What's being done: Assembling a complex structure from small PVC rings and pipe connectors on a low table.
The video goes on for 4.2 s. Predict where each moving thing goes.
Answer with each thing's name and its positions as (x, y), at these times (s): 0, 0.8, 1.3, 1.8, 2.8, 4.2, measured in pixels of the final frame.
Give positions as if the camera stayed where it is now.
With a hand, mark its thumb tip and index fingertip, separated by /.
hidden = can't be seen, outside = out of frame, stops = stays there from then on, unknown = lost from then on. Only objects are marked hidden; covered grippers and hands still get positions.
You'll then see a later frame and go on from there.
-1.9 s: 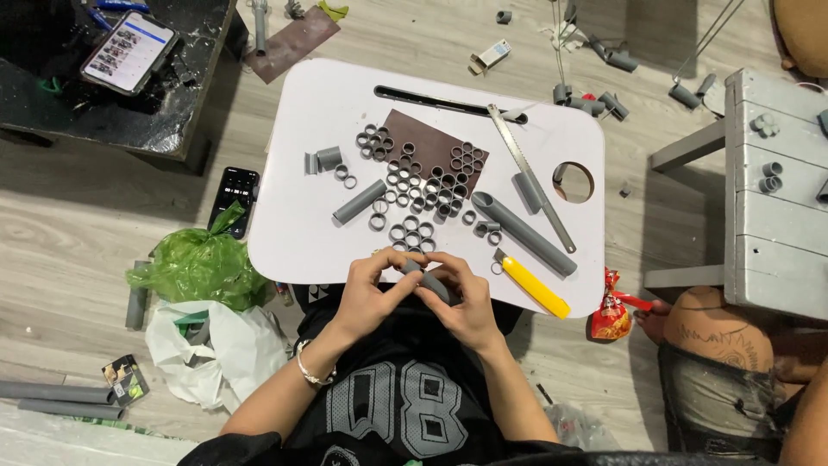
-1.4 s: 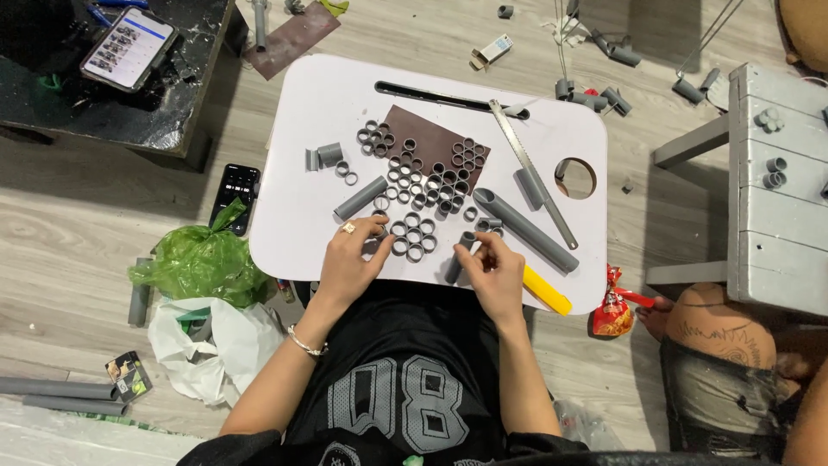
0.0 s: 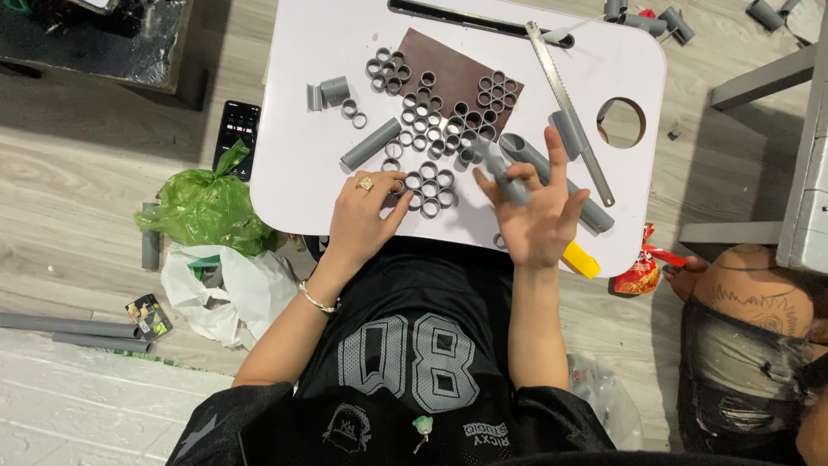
short gray PVC pipe: (499, 172) (466, 215) (490, 189) (505, 175) (501, 164) (481, 196)
right hand: (590, 190)/(552, 131) (561, 196)/(487, 212) (555, 185)/(530, 179) (591, 188)/(539, 135) (522, 202)/(504, 161) (555, 181)/(502, 181)

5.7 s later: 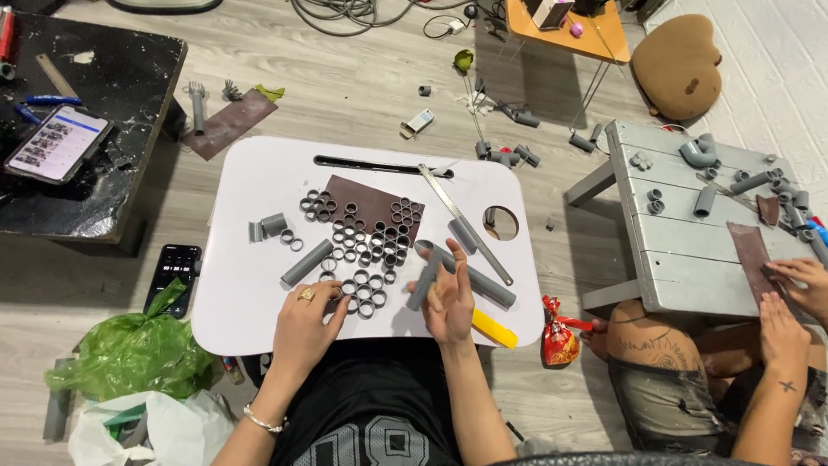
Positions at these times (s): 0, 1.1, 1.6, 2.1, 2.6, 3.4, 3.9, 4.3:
short gray PVC pipe: (424, 280) (420, 266) (436, 247) (420, 278) (425, 288) (423, 270) (420, 292) (416, 294)
right hand: (464, 264)/(451, 241) (440, 273)/(443, 269) (444, 271)/(430, 254) (484, 271)/(456, 305) (462, 267)/(455, 234) (474, 278)/(428, 260) (433, 279)/(419, 272) (415, 288)/(402, 278)

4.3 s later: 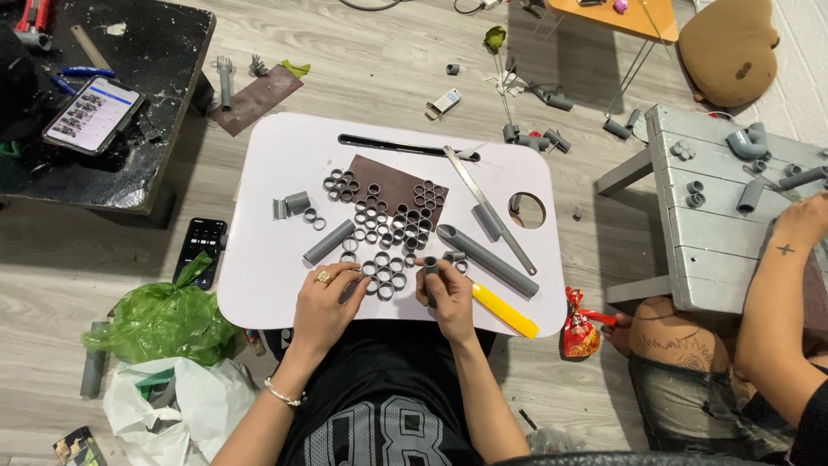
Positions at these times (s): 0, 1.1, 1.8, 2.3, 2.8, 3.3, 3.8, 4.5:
short gray PVC pipe: (431, 280) (399, 326) (394, 312) (392, 318) (392, 314) (389, 311) (393, 316) (398, 312)
left hand: (368, 277)/(360, 279) (403, 329)/(403, 312) (402, 322)/(399, 301) (397, 324)/(397, 306) (401, 321)/(395, 304) (402, 321)/(399, 302) (403, 331)/(400, 311) (409, 329)/(409, 302)
right hand: (429, 274)/(417, 263) (428, 324)/(395, 332) (406, 318)/(405, 301) (409, 313)/(406, 307) (416, 317)/(410, 320) (413, 314)/(410, 320) (408, 325)/(409, 321) (408, 315)/(414, 319)

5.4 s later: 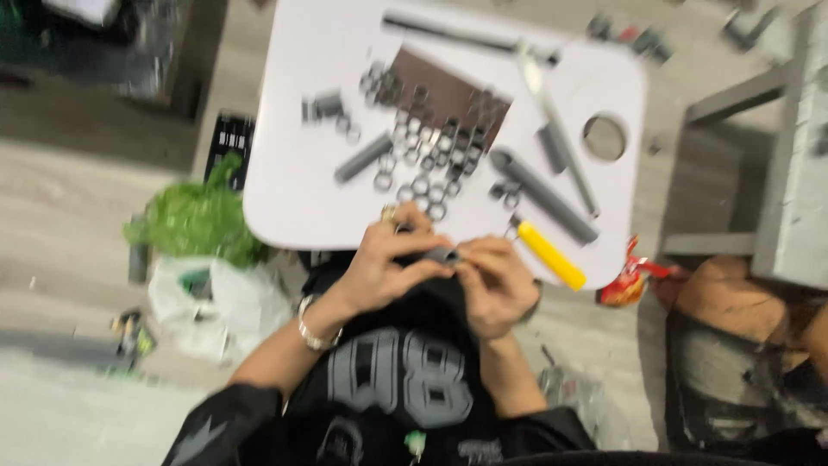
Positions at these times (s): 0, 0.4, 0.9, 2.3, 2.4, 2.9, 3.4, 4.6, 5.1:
short gray PVC pipe: (437, 255) (409, 232) (435, 242) (432, 263) (433, 263) (426, 263) (435, 272) (459, 255) (439, 249)
left hand: (450, 274)/(452, 248) (410, 248)/(419, 220) (441, 252)/(444, 230) (440, 279)/(452, 254) (436, 279)/(450, 254) (431, 284)/(436, 264) (430, 283)/(437, 285) (412, 218)/(431, 220) (444, 251)/(461, 230)
right hand: (456, 261)/(463, 257) (411, 283)/(427, 236) (430, 256)/(442, 250) (430, 265)/(451, 264) (429, 265)/(449, 264) (426, 280)/(435, 240) (427, 292)/(420, 255) (443, 263)/(438, 238) (450, 264)/(431, 244)

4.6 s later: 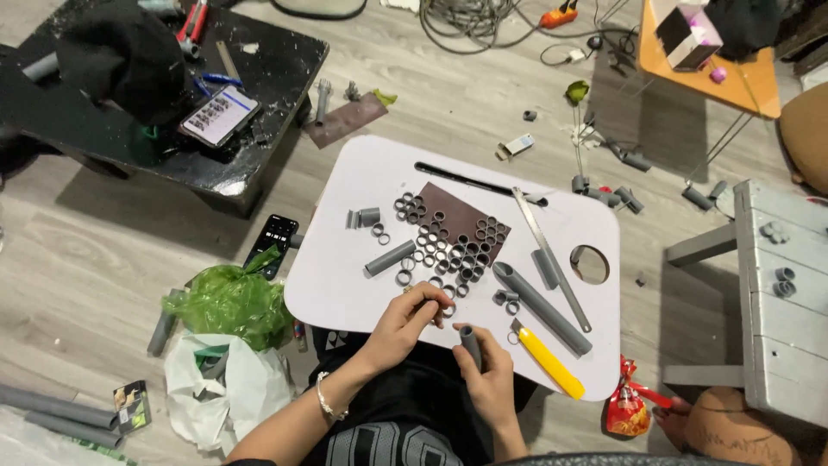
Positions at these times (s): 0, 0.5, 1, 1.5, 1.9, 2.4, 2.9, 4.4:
short gray PVC pipe: (471, 346) (455, 333) (511, 292) (712, 132) (698, 143) (609, 192) (508, 299) (487, 305)
left hand: (435, 305)/(450, 307) (459, 332)/(474, 315) (439, 301)/(440, 280) (427, 300)/(430, 277) (428, 305)/(433, 285) (429, 305)/(435, 289) (429, 313)/(432, 298) (446, 336)/(442, 326)
right hand: (457, 352)/(453, 330) (463, 349)/(448, 332) (504, 290)/(501, 285) (698, 134)/(756, 102) (685, 142)/(739, 110) (592, 191)/(609, 161) (489, 297)/(487, 275) (477, 325)/(507, 286)

